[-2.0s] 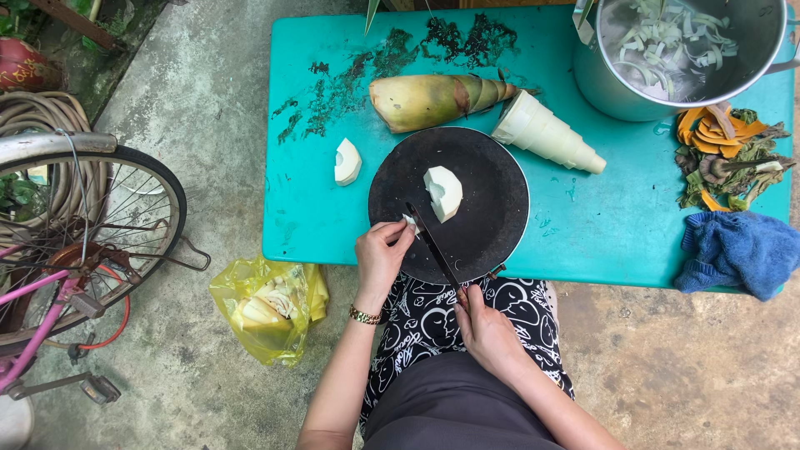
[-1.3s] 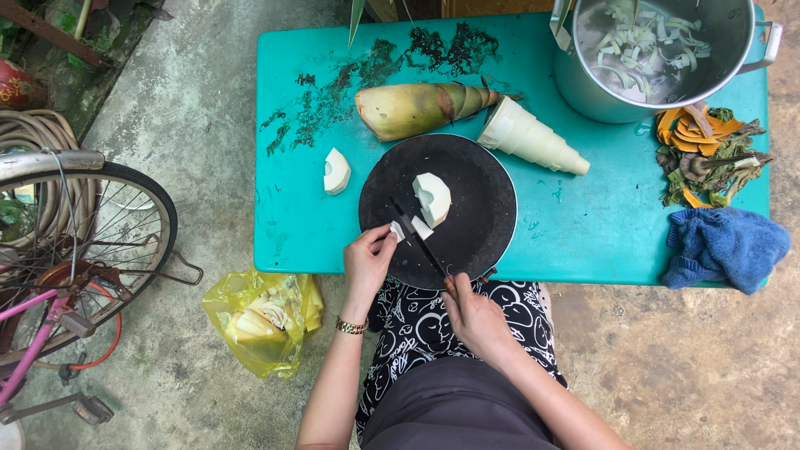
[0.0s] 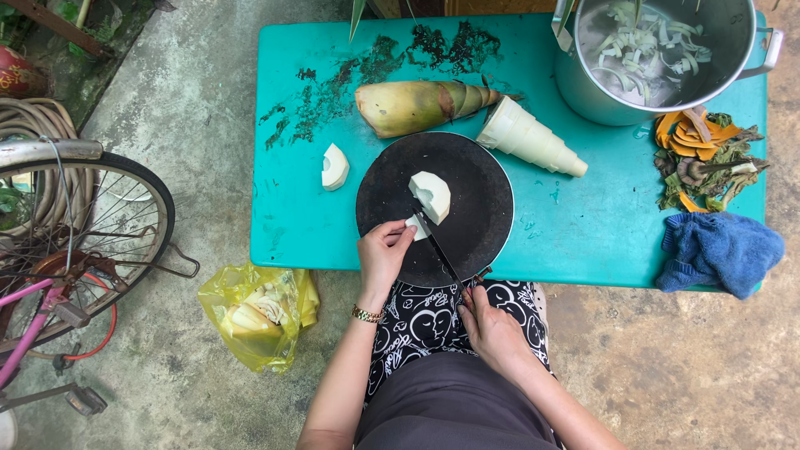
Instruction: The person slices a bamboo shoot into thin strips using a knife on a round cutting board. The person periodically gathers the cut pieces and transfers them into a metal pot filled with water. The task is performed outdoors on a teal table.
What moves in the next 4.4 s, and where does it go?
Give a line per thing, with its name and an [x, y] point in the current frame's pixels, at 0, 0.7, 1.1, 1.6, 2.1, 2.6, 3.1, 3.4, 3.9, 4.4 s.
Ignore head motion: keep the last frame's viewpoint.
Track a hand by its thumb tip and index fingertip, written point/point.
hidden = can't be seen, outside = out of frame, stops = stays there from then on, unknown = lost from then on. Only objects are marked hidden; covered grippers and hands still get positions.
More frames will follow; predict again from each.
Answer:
kitchen knife with dark blade: [446, 262] [443, 260] [445, 260] [444, 264] [447, 260] [435, 275] [435, 274] [437, 272] [450, 259] [452, 257]
bunch of thin bamboo strips: [418, 226] [419, 227] [417, 227] [417, 229] [404, 236] [401, 235] [401, 236] [402, 236] [398, 242] [406, 232]
left hand: [414, 229]/[407, 224] [416, 231]/[409, 230] [411, 230]/[406, 228] [413, 231]/[408, 232] [398, 237]/[399, 226] [388, 238]/[382, 230] [388, 236]/[387, 234] [389, 238]/[387, 236] [397, 236]/[394, 228] [413, 240]/[405, 226]

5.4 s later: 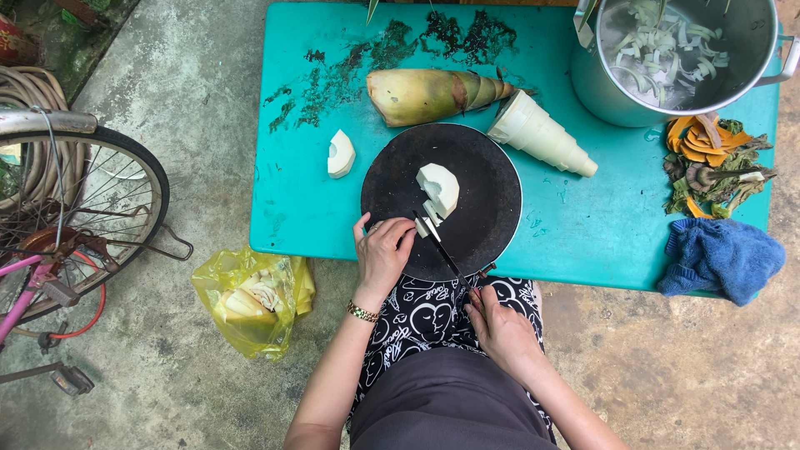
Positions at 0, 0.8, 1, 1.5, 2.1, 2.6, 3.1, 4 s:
kitchen knife with dark blade: [451, 265] [452, 268] [450, 266] [448, 263] [487, 250] [671, 136] [695, 102] [714, 156]
left hand: [412, 230]/[411, 227] [414, 232]/[415, 227] [414, 232]/[415, 227] [406, 242]/[381, 222] [438, 228]/[430, 212] [433, 222]/[430, 213] [436, 227]/[428, 221] [697, 100]/[700, 89]
right hand: [470, 309]/[484, 301] [470, 310]/[484, 302] [466, 306]/[480, 298] [464, 302]/[477, 293] [498, 299]/[514, 294] [644, 182]/[652, 183] [675, 165]/[720, 128] [695, 205]/[737, 173]

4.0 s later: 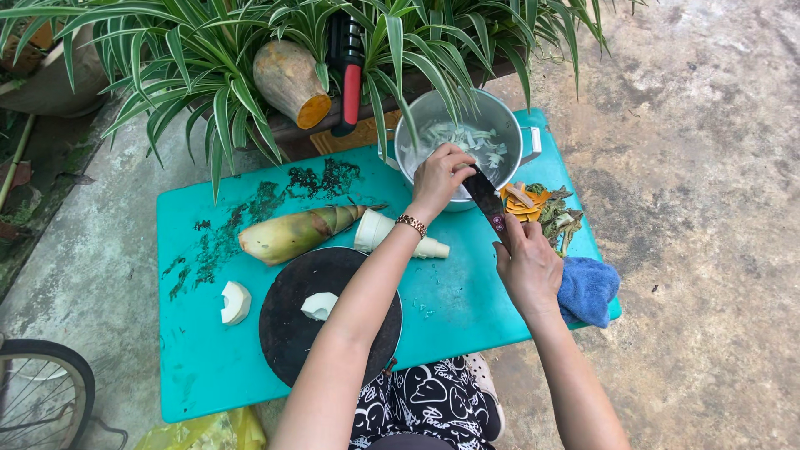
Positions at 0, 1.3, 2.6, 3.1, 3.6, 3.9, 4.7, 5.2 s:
kitchen knife with dark blade: [490, 209] [358, 255] [347, 308] [349, 306] [341, 332] [342, 341] [342, 346] [342, 335]
large half-round bamboo shoot chunk: [320, 305] [332, 292] [333, 269] stops
smaller half-round bamboo shoot chunk: [235, 302] [252, 276] [288, 318] [292, 313] [291, 318] stops
notched flat bamboo slice: hidden hidden hidden hidden hidden hidden [301, 313] [323, 297]
left hand: [472, 171]/[470, 164] [268, 289]/[238, 279] [291, 331]/[272, 309] [292, 274]/[281, 265] [276, 330]/[281, 312] [295, 325]/[269, 302] [295, 321]/[275, 307] [293, 323]/[274, 307]
right hand: [496, 247]/[509, 216] [355, 311]/[372, 281] [361, 348]/[363, 343] [366, 355]/[372, 337] [368, 365]/[373, 344] [369, 382]/[372, 356] [371, 382]/[375, 371] [365, 367]/[370, 355]

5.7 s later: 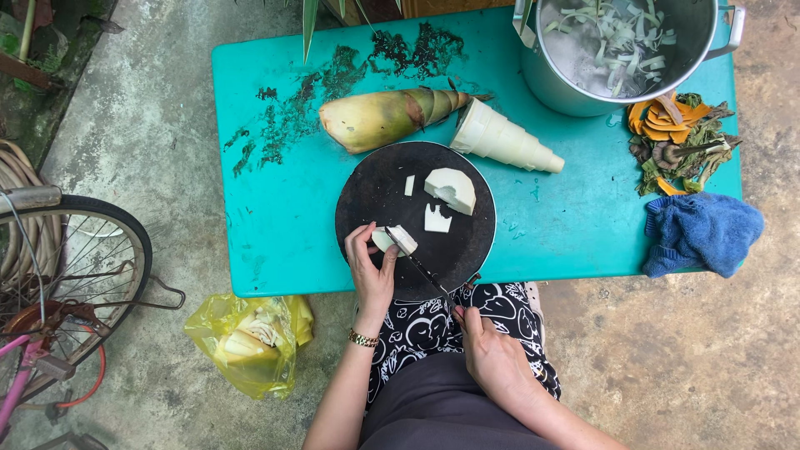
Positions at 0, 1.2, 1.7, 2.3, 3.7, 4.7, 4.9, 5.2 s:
kitchen knife with dark blade: [432, 280] [434, 282] [440, 268] [467, 248] [446, 263] [431, 270] stops
smaller half-round bamboo shoot chunk: [386, 241] [384, 240] [389, 246] [391, 164] stops
white bamboo slice pieces: [402, 239] [419, 222] [419, 222] [419, 222] [393, 247] [389, 243] stops
left hand: [398, 244]/[375, 223] [397, 244]/[374, 225] [412, 253]/[376, 233] [393, 170]/[377, 149] [402, 248]/[399, 229] [396, 257]/[383, 240] [397, 257]/[386, 241] [387, 252]/[385, 243]
right hand: [467, 332]/[471, 320] [464, 326]/[469, 317] [460, 307]/[468, 292] [482, 302]/[495, 291] [469, 316]/[482, 305] [453, 309]/[464, 296] stops

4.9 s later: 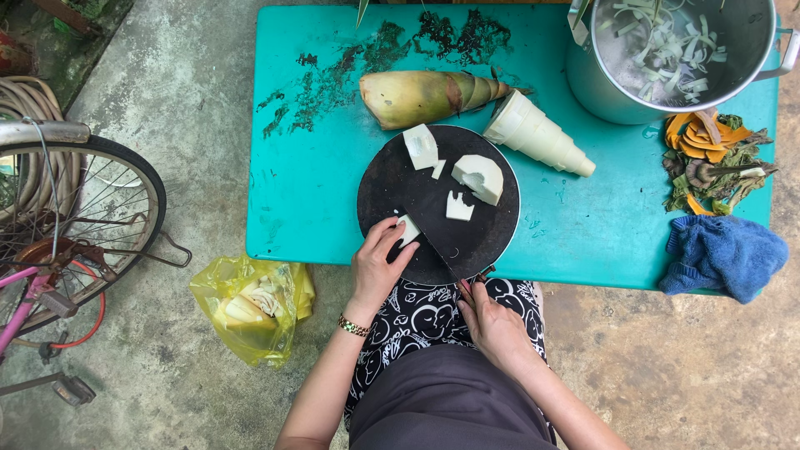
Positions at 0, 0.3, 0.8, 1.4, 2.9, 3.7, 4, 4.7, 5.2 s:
kitchen knife with dark blade: [444, 262] [440, 263] [431, 256] [438, 270] [448, 260] [446, 239] [448, 258] [424, 273] [450, 252]
white bamboo slice pieces: [408, 230] [408, 228] [408, 228] [411, 231] [409, 208] [410, 209] [413, 214] [434, 211] [440, 216]
left hand: [412, 244]/[403, 227] [403, 238]/[402, 228] [403, 238]/[403, 228] [402, 237]/[401, 227] [408, 223]/[403, 213] [409, 223]/[403, 213] [408, 223]/[403, 213] [366, 227]/[362, 215] [446, 202]/[446, 194]
right hand: [462, 304]/[475, 294] [459, 309]/[470, 292] [456, 300]/[464, 295] [459, 314]/[471, 309] [463, 294]/[476, 283] [460, 278]/[474, 270] [468, 301]/[479, 287] [462, 317]/[474, 306] [463, 283]/[479, 273]

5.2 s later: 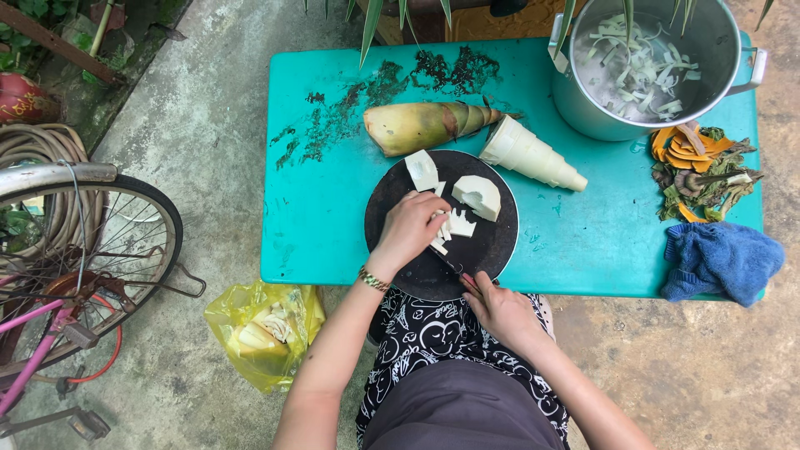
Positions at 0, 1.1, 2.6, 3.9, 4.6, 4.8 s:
kitchen knife with dark blade: [452, 267] [457, 262] [441, 276] [440, 278] [463, 257] [463, 267]
notched flat bamboo slice: [461, 225] [409, 232] [412, 234] [411, 236] [426, 226] [433, 219]
white bamboo slice pieces: [441, 233] [447, 218] stops
left hand: [446, 219]/[446, 212] [415, 244]/[404, 222] [409, 243]/[404, 231] [406, 245]/[401, 236] [420, 235]/[408, 218] [433, 226]/[425, 210]
right hand: [466, 297]/[481, 286] [469, 305]/[483, 297] [471, 323]/[476, 316] [462, 318]/[472, 312] [486, 304]/[497, 282] [487, 313]/[496, 289]

